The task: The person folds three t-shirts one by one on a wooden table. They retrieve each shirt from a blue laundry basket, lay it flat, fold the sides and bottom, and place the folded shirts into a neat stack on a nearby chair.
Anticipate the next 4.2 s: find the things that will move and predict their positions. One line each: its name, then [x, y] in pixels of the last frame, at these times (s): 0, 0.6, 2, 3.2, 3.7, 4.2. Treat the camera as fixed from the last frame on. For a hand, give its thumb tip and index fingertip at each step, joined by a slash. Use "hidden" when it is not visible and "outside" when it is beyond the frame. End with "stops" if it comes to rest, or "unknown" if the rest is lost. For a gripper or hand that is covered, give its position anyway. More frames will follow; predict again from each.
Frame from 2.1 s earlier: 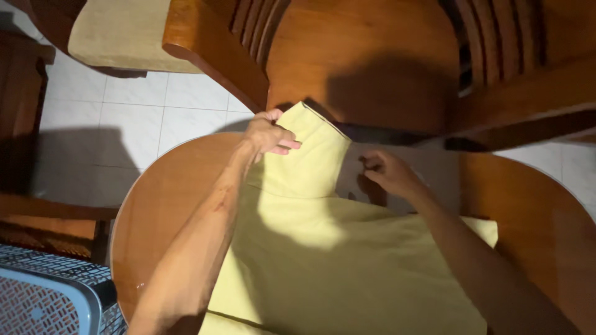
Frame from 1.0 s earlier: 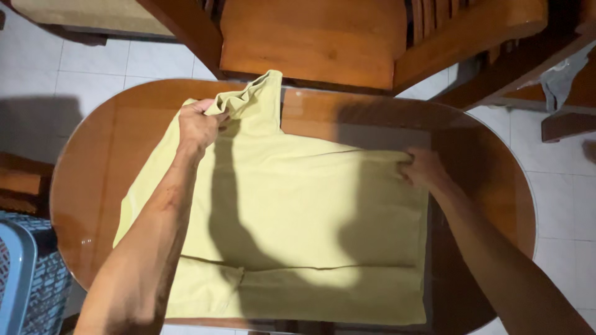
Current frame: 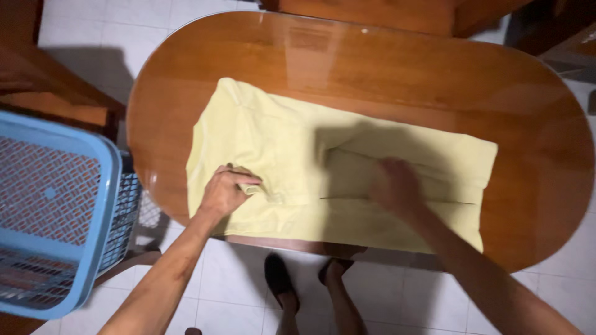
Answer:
yellow t-shirt: [335, 177] [351, 172] [355, 183] [352, 169] [354, 169] [323, 144]
left hand: [253, 190]/[259, 182] [250, 190]/[256, 178] [295, 148]/[287, 126] [379, 160]/[364, 140] [326, 153]/[315, 136] [233, 148]/[230, 140]
right hand: [372, 184]/[376, 162] [324, 191]/[317, 179] [352, 152]/[360, 124] [499, 164]/[505, 159] [487, 149]/[475, 146] [315, 123]/[325, 123]

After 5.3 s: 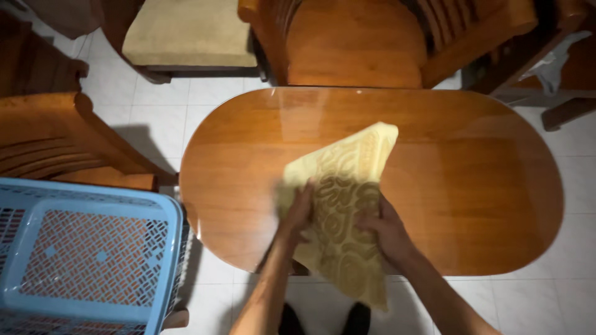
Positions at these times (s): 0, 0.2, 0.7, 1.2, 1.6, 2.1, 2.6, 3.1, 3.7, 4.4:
yellow t-shirt: [343, 207] [372, 210] [384, 193] [382, 193] [386, 196] [373, 221] [366, 207] [396, 244] [529, 317] outside
left hand: [309, 185]/[314, 187] [341, 204]/[358, 207] [287, 231]/[287, 241] [324, 243]/[316, 236] [341, 233]/[340, 223] [299, 264]/[303, 255] [314, 248]/[329, 249] [275, 199]/[312, 184] [421, 184]/[473, 184] outside
right hand: [360, 217]/[358, 190] [340, 237]/[364, 181] [397, 266]/[403, 241] [416, 272]/[411, 262] [351, 282]/[346, 270] [406, 210]/[389, 194] [403, 217]/[383, 200] [473, 223]/[448, 196] outside outside

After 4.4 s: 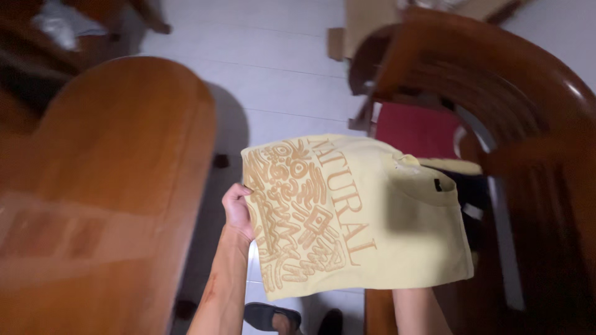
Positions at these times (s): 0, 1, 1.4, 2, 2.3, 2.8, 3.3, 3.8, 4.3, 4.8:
yellow t-shirt: [354, 216] [419, 187] [419, 186] [421, 184] [421, 184] [421, 184] [421, 184] hidden hidden hidden
left hand: [247, 189]/[272, 177] [364, 204]/[353, 196] [361, 195]/[348, 187] [408, 185]/[401, 165] [380, 181]/[373, 160] [248, 171]/[229, 142] outside outside outside outside
right hand: [427, 183]/[399, 161] [473, 238]/[460, 235] [475, 233]/[494, 232] [433, 190]/[448, 170] [439, 194]/[457, 173] [362, 160]/[371, 125] [149, 240]/[114, 190] outside outside outside

